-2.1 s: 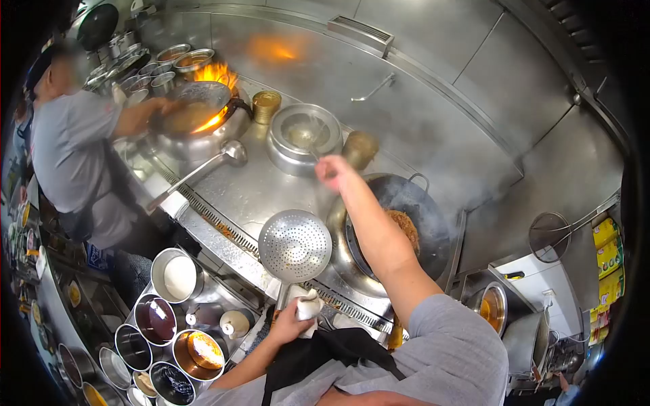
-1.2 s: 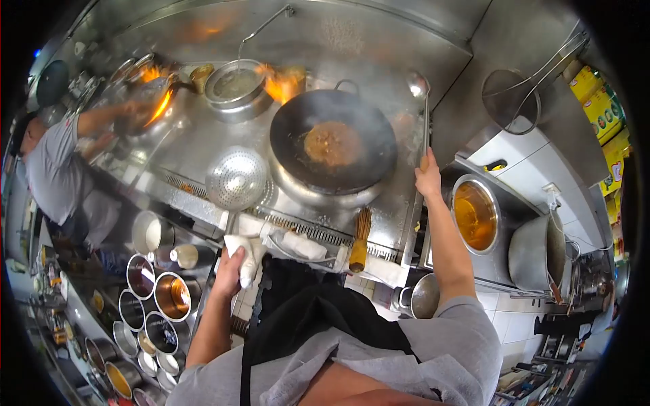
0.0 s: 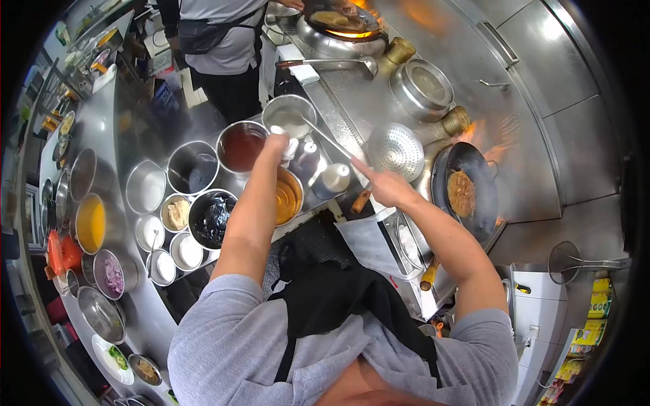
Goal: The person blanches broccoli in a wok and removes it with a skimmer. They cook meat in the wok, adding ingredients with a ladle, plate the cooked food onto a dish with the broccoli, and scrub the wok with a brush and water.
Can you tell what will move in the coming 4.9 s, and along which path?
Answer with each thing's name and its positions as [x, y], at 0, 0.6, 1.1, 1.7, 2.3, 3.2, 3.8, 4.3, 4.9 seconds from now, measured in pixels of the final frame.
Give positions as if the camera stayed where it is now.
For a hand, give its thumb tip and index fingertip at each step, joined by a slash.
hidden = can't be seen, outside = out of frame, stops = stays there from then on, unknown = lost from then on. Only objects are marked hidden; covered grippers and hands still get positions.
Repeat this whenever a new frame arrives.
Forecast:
long steel ladle with wooden grip: [291, 118] [288, 120] [410, 94] [489, 205] [494, 210] [488, 219] [529, 267] [525, 295] [494, 221]
folded white cloth: [285, 142] [286, 144] [271, 171] [440, 211] [452, 221] [446, 227] [460, 220] [454, 239] [463, 234]
black two-handled wok: [465, 193] [465, 193] [465, 193] [465, 193] [471, 196] [478, 204] [484, 215] [489, 219] [489, 218]
stir-fried meat in brown sauce: [461, 193] [461, 193] [461, 193] [461, 193] [459, 194] [463, 193] [457, 205] [451, 209] [457, 201]
left hand: [288, 133]/[290, 140] [289, 135]/[288, 142] [277, 173]/[278, 166] [452, 198]/[444, 207] [458, 219]/[456, 219] [454, 220]/[455, 223] [466, 213]/[468, 217] [465, 231]/[464, 234] [473, 224]/[473, 226]
right hand: [380, 186]/[356, 156] [391, 177]/[360, 146] [445, 235]/[439, 203] [469, 276]/[482, 253] [481, 273]/[489, 250] [474, 310]/[489, 287] [455, 324]/[477, 320] [465, 340]/[484, 335] [488, 310]/[497, 284]

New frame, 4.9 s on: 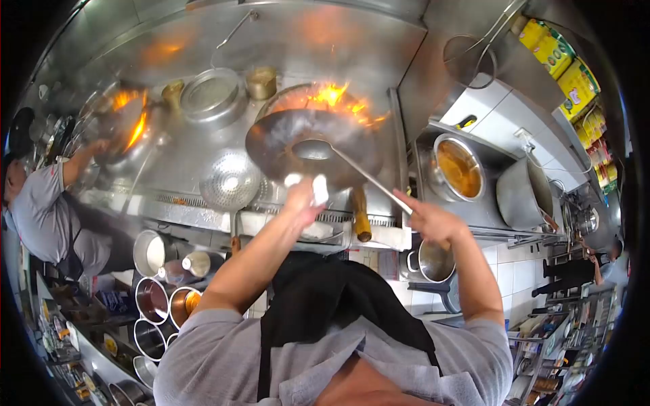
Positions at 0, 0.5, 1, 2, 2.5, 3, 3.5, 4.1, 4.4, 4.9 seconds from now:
long steel ladle with wooden grip: [313, 150] [318, 148] [313, 146] [359, 63] [338, 117] [346, 116] [171, 245] outside outside outside
folded white cloth: [314, 188] [308, 176] [307, 168] [287, 184] [313, 177] [304, 178] [272, 266] outside outside outside
black two-handled wok: [313, 149] [311, 138] [307, 132] [288, 99] [338, 110] [341, 101] [301, 182] hidden hidden hidden
stir-fried meat in brown sauce: [300, 154] [317, 118] [313, 110] [305, 95] [333, 123] [341, 123] [175, 239] outside outside outside
left hand: [312, 169]/[316, 169] [305, 166]/[309, 166] [306, 157]/[310, 158] [295, 179]/[292, 174] [315, 167]/[318, 171] [311, 172]/[308, 170] [264, 259]/[273, 256] outside outside outside
right hand: [413, 224]/[397, 188] [409, 222]/[395, 192] [414, 213]/[398, 182] [366, 199]/[381, 164] [380, 170]/[370, 161] [402, 172]/[389, 160] [349, 256]/[310, 237] outside outside outside

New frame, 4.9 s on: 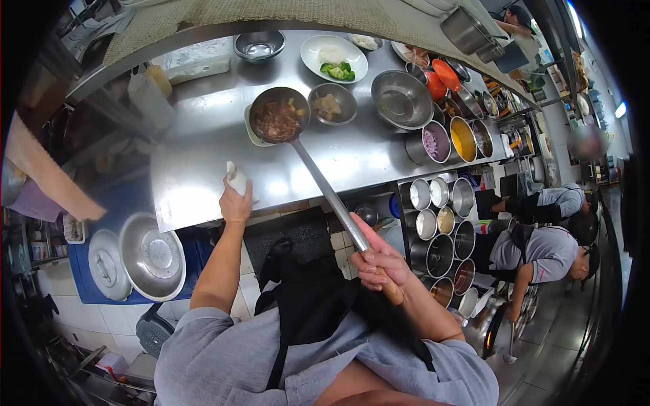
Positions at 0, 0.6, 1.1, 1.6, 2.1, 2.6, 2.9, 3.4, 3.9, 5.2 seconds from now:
long steel ladle with wooden grip: [279, 115] [266, 106] [272, 98] [269, 99] [261, 102] [269, 95] [271, 89] [269, 91] [300, 95] outside
folded white cloth: [237, 180] [236, 179] [237, 180] [237, 180] [237, 179] [237, 179] [237, 179] [237, 179] [239, 179] [400, 303]
stir-fried meat in brown sauce: [277, 119] [268, 112] [277, 105] [273, 112] [269, 118] [272, 119] [271, 120] [271, 120] [271, 120] hidden
right hand: [367, 254]/[355, 216] [358, 239]/[344, 203] [341, 232]/[343, 189] [339, 235]/[339, 191] [340, 235]/[335, 196] [345, 228]/[341, 190] [345, 224]/[341, 184] [345, 224]/[340, 186] [348, 248]/[348, 217] outside

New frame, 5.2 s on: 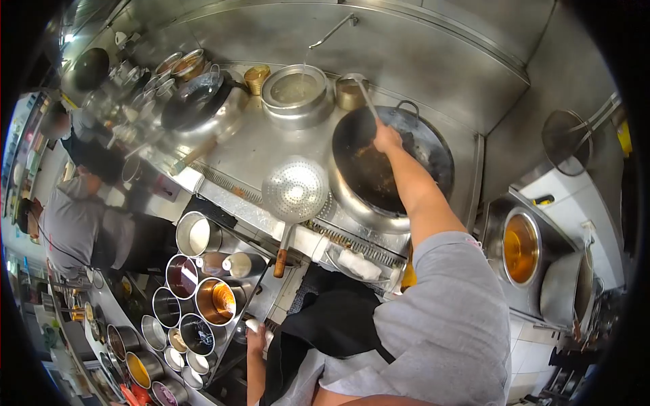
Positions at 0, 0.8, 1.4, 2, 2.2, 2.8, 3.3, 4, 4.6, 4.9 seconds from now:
long steel ladle with wooden grip: [351, 84] [346, 74] [298, 84] [385, 105] [420, 154] [408, 184] [441, 171] [303, 62] [281, 68] [368, 87]
folded white cloth: [256, 328] [263, 366] [263, 369] [276, 354] [282, 333] [370, 225] [383, 212] [316, 239] stops
left hand: [261, 323]/[259, 325] [262, 355]/[264, 358] [269, 364]/[268, 367] [281, 353]/[283, 357] [285, 333]/[288, 336] [365, 210]/[373, 218] [388, 206]/[387, 210] [315, 247]/[309, 232] [288, 258]/[277, 243] [293, 254]/[295, 250]
right hand: [379, 139]/[377, 118] [369, 127]/[372, 106] [301, 110]/[298, 108] [406, 135]/[407, 138] [434, 183]/[439, 185] [421, 254]/[429, 232] [470, 289]/[472, 260] [335, 131]/[337, 110] [328, 98]/[327, 102] [405, 138]/[405, 132]

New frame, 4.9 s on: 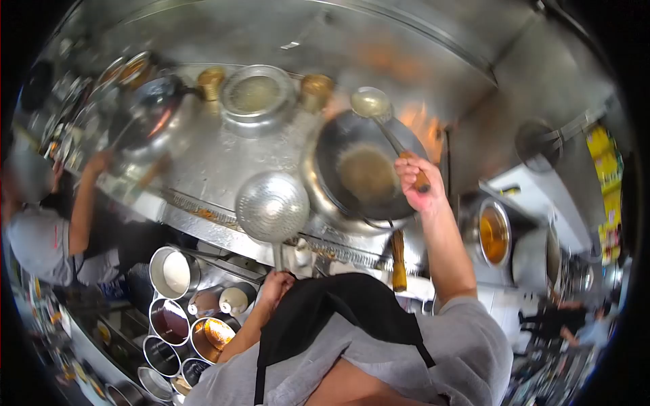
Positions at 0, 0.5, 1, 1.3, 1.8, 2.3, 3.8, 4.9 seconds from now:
long steel ladle with wooden grip: [371, 104] [433, 165] [425, 150] [406, 181] [398, 166] [376, 182] [371, 182] [378, 185]
perforated steel skimmer: [272, 207] [349, 127] [362, 135] [297, 123] [274, 214] stops
bamboo wok brush: [398, 261] [398, 261] [398, 261] [398, 261] [398, 261] [401, 256] [388, 193] [423, 170]
left hand: [289, 279]/[288, 274] [350, 209]/[344, 203] [365, 211]/[357, 199] [309, 242]/[296, 223] [290, 277]/[283, 270] [363, 166]/[355, 155] [412, 77]/[408, 75] [376, 131]/[372, 136]
right hand: [412, 160]/[409, 152] [467, 257]/[456, 232] [425, 250]/[437, 221] [432, 265]/[428, 239] [410, 265]/[417, 235] [388, 277]/[404, 257] [398, 205]/[391, 192] [432, 182]/[432, 178]

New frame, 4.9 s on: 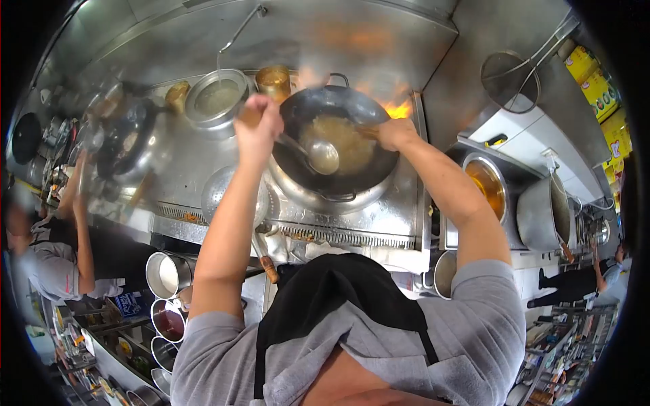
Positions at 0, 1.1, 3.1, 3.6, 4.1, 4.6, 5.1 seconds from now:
long steel ladle with wooden grip: [322, 157] [324, 155] [407, 191] stops
bamboo wok brush: [372, 132] [355, 118] [432, 211] [380, 195] [304, 142] [308, 127] [303, 151]
left hand: [273, 104]/[273, 110] [191, 152]/[201, 165] [380, 302]/[381, 297] unknown
right hand: [386, 143]/[388, 139] [372, 157]/[367, 126] [433, 243]/[442, 218] [393, 224]/[394, 193] [312, 148]/[316, 144] [316, 135]/[321, 133] [318, 156]/[318, 149]

